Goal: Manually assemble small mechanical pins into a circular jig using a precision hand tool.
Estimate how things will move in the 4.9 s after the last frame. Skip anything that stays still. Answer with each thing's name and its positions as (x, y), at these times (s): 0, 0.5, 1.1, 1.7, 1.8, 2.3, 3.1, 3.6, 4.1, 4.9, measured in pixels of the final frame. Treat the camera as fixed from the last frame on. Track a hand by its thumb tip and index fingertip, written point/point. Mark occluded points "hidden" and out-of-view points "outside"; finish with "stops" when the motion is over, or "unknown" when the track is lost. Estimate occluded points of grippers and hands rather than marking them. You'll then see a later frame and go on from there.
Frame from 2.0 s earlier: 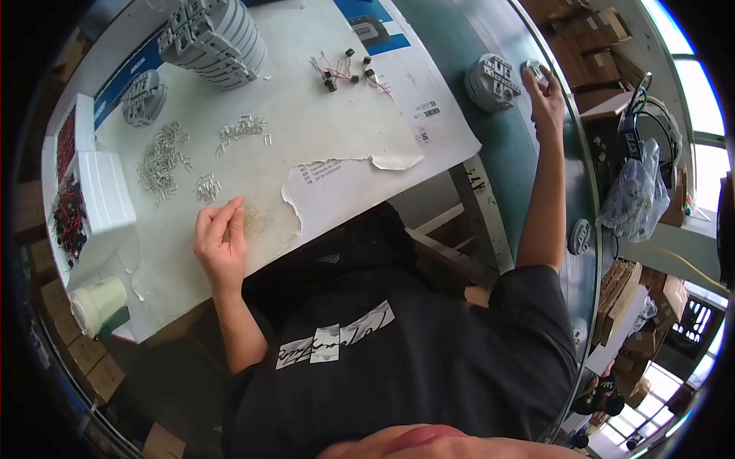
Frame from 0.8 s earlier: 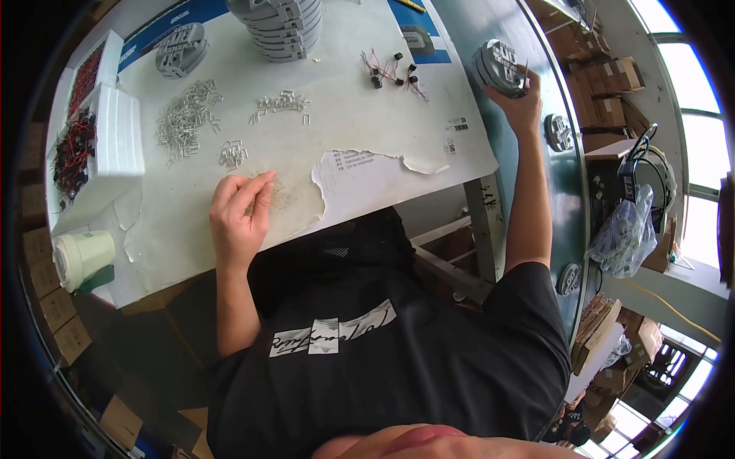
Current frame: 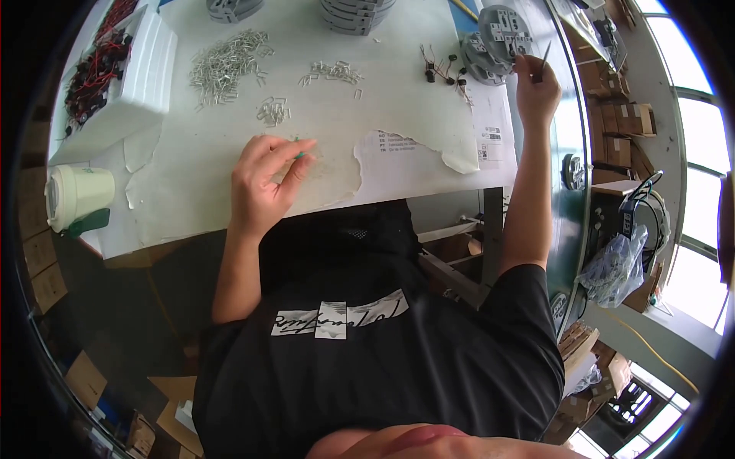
flat-blade screwdriver: (543, 60) (383, 84) (359, 76) (371, 96) (357, 128) (347, 140) (428, 103) (422, 101) (372, 123) (339, 151)
gray circular plastic base: (503, 32) (335, 154) (331, 149) (331, 149) (328, 149) (325, 152) (328, 153) (343, 146) stops
small green block: (300, 156) hidden hidden hidden hidden (310, 137) (325, 121) hidden hidden hidden
left hand: (310, 157)/(310, 143) (332, 189)/(324, 124) (330, 181)/(314, 122) (333, 184)/(318, 125) (332, 183)/(316, 123) (328, 187)/(317, 122) (327, 131)/(331, 108) (333, 159)/(337, 112) (337, 192)/(323, 147) (344, 188)/(308, 125)
right hand: (517, 59)/(519, 57) (373, 102)/(372, 96) (349, 111)/(356, 103) (355, 123)/(350, 108) (355, 133)/(344, 116) (362, 139)/(335, 119) (400, 97)/(384, 88) (432, 87)/(393, 99) (382, 120)/(393, 145) (355, 152)/(378, 162)

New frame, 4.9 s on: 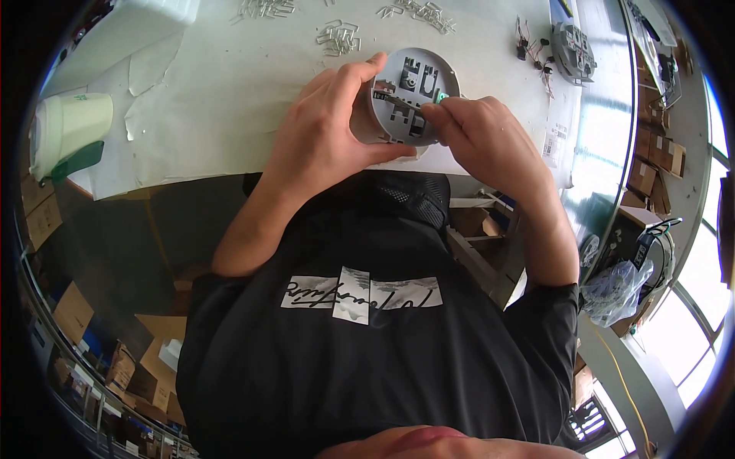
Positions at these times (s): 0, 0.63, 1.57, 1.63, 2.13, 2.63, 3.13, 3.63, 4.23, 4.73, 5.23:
flat-blade screwdriver: (407, 103) (399, 99) (436, 91) (448, 100) (575, 102) (627, 112) (572, 65) (460, 9) (498, 23) (460, 21) (505, 19)
gray circular plastic base: (413, 96) (414, 95) (413, 103) (413, 108) (561, 91) (602, 232) stops
gray circular plastic base: (575, 53) (575, 53) (575, 53) (575, 53) (575, 53) (575, 53) (526, 50) (408, 107) stops
small green block: hidden hidden hidden hidden hidden (349, 91) (366, 78) (389, 69) stops
left hand: (405, 147)/(382, 64) (401, 147)/(385, 62) (391, 147)/(380, 65) (380, 146)/(386, 71) (378, 83)/(393, 68) (351, 94)/(358, 77) (380, 114)/(383, 72) (397, 146)/(408, 75) (402, 150)/(408, 75) stops
right hand: (428, 110)/(448, 128) (418, 105)/(437, 122) (428, 116)/(449, 120) (423, 133)/(444, 123) (538, 100)/(587, 100) (604, 111)/(605, 104) (555, 94)/(557, 86) (451, 24)/(449, 11) (471, 41)/(471, 34) (463, 39)/(466, 29) (473, 38)/(474, 38)

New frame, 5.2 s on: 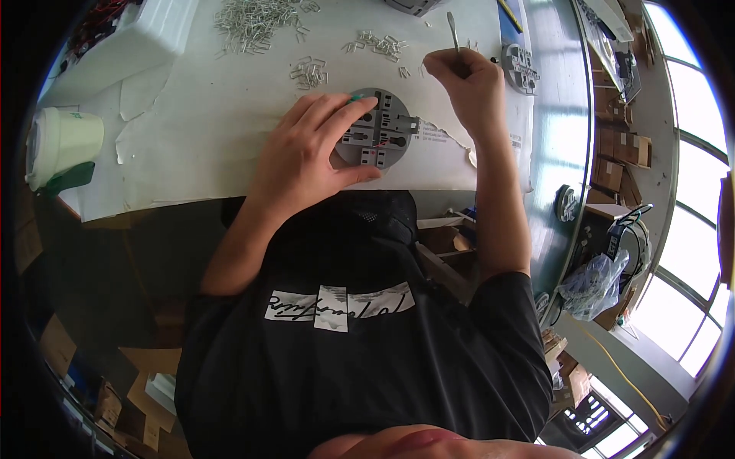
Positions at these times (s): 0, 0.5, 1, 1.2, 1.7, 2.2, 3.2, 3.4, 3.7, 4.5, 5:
flat-blade screwdriver: (457, 44) (404, 70) (414, 69) (413, 69) (459, 83) (460, 94) (361, 132) (360, 131) (361, 131) (356, 128) (408, 108)
small green block: (357, 96) (356, 94) (357, 97) (357, 95) (376, 101) (385, 98) hidden hidden hidden hidden hidden
left hand: (370, 168)/(372, 102) (368, 166)/(370, 100) (370, 167)/(372, 101) (369, 166)/(371, 101) (378, 110)/(381, 83) (383, 128)/(409, 67) (362, 173)/(347, 81) (363, 172)/(348, 82) (361, 171)/(350, 81) (367, 173)/(351, 83) (347, 165)/(343, 88)
right hand: (428, 64)/(430, 64) (395, 89)/(401, 92) (398, 96)/(403, 99) (400, 99)/(401, 101) (436, 88)/(423, 83) (445, 85)/(425, 84) (385, 142)/(408, 157) (380, 139)/(404, 153) (381, 139)/(402, 153) (377, 136)/(400, 151) (393, 139)/(405, 147)

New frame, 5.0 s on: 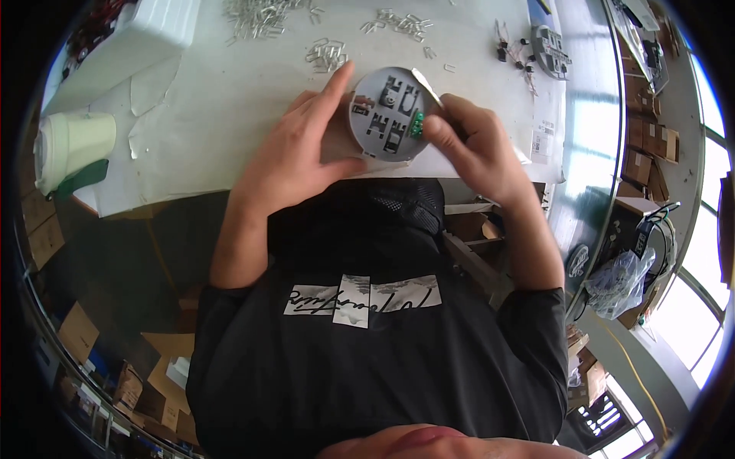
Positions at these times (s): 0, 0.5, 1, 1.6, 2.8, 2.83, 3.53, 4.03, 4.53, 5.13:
flat-blade screwdriver: (431, 92) hidden hidden (462, 53) (415, 52) (415, 52) (489, 61) (488, 66) (495, 71) (388, 120)
gray circular plastic base: (390, 114) (622, 115) (602, 203) stops
gray circular plastic base: (550, 52) (550, 52) (549, 50) (392, 120) (385, 115) (386, 115) (391, 114) (391, 114) (407, 111) (392, 111)
small green block: hidden (332, 95) (330, 109) hidden (363, 77) (363, 77) (350, 78) (393, 82) hidden hidden
left hand: (368, 153)/(359, 73) (324, 98)/(340, 83) (336, 114)/(342, 91) (372, 163)/(376, 82) (392, 155)/(382, 75) (392, 155)/(383, 75) (377, 104)/(366, 53) (408, 96)/(400, 62) (408, 165)/(410, 77) (384, 159)/(365, 66)
right hand: (416, 125)/(429, 133) (615, 113)/(619, 113) (550, 76)/(556, 70) (438, 93)/(441, 76) (408, 78)/(421, 80) (407, 80)/(422, 80) (459, 65)/(446, 73) (467, 65)/(446, 72) (505, 72)/(475, 86) (415, 126)/(434, 137)

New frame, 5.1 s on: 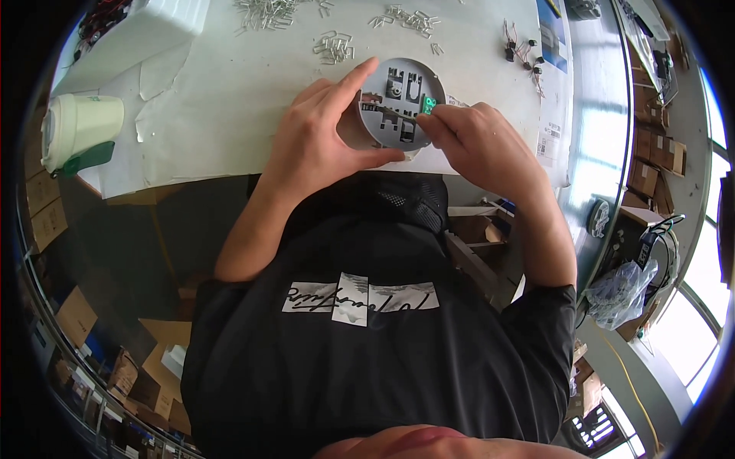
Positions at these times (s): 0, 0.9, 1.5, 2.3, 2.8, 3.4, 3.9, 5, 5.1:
flat-blade screwdriver: (396, 114) (388, 112) (392, 112) (392, 110) (390, 115) (398, 165) (637, 141) (504, 144) (475, 147)
gray circular plastic base: (401, 104) (401, 104) (400, 105) (401, 105) (402, 107) (442, 93) (603, 145) (610, 185) (610, 185)
gray circular plastic base: hidden (594, 42) (594, 42) (594, 42) (594, 42) (594, 42) (594, 42) (498, 39) (417, 89)
left hand: (390, 152)/(377, 58) (395, 154)/(381, 60) (398, 155)/(383, 61) (390, 152)/(383, 60) (388, 154)/(382, 63) (364, 89)/(372, 58) (317, 91)/(337, 75) (366, 125)/(360, 72) (383, 136)/(380, 63)
right hand: (423, 120)/(442, 133) (409, 120)/(427, 133) (415, 116)/(428, 128) (413, 118)/(427, 129) (410, 120)/(436, 144) (421, 126)/(456, 92) (614, 130)/(621, 133) (533, 82)/(529, 76) (477, 107)/(470, 103)

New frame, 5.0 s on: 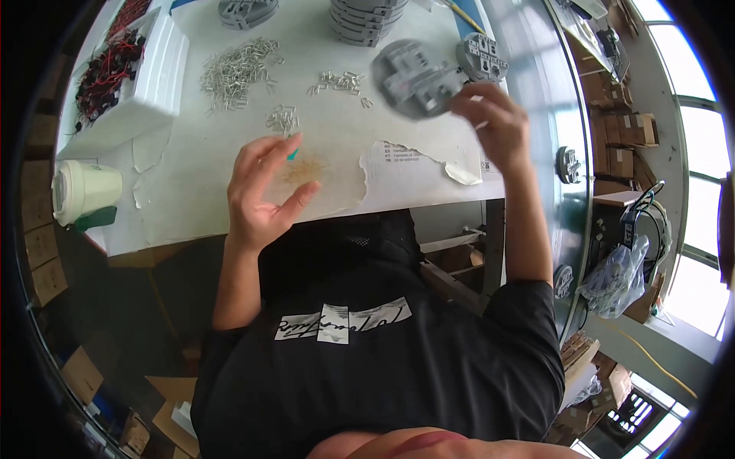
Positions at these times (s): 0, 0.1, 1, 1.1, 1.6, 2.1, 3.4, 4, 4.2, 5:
flat-blade screwdriver: (445, 171) (416, 180) (365, 94) (366, 97) (361, 112) (367, 105) (476, 93) (419, 122) (420, 131) (400, 152)
gray circular plastic base: (416, 78) (353, 142) (335, 160) (335, 160) (333, 164) (335, 162) (345, 171) stops
small green block: (293, 154) hidden hidden hidden hidden hidden (345, 132) stops
small black component with wires: hidden hidden hidden hidden hidden hidden (462, 93) (372, 146) (369, 146) (373, 166)
left hand: (317, 181)/(302, 138) (333, 187)/(315, 128) (354, 199)/(326, 128) (355, 198)/(326, 130) (357, 198)/(326, 132) (353, 197)/(323, 132) (358, 139)/(353, 100) (356, 151)/(357, 142) (353, 153)/(356, 152) (336, 168)/(333, 165)
right hand: (460, 107)/(453, 103) (413, 144)/(404, 142) (360, 118)/(374, 122) (356, 121)/(371, 126) (352, 123)/(370, 131) (358, 122)/(366, 128) (452, 106)/(454, 102) (376, 149)/(376, 140) (373, 152)/(373, 136) (387, 167)/(383, 154)

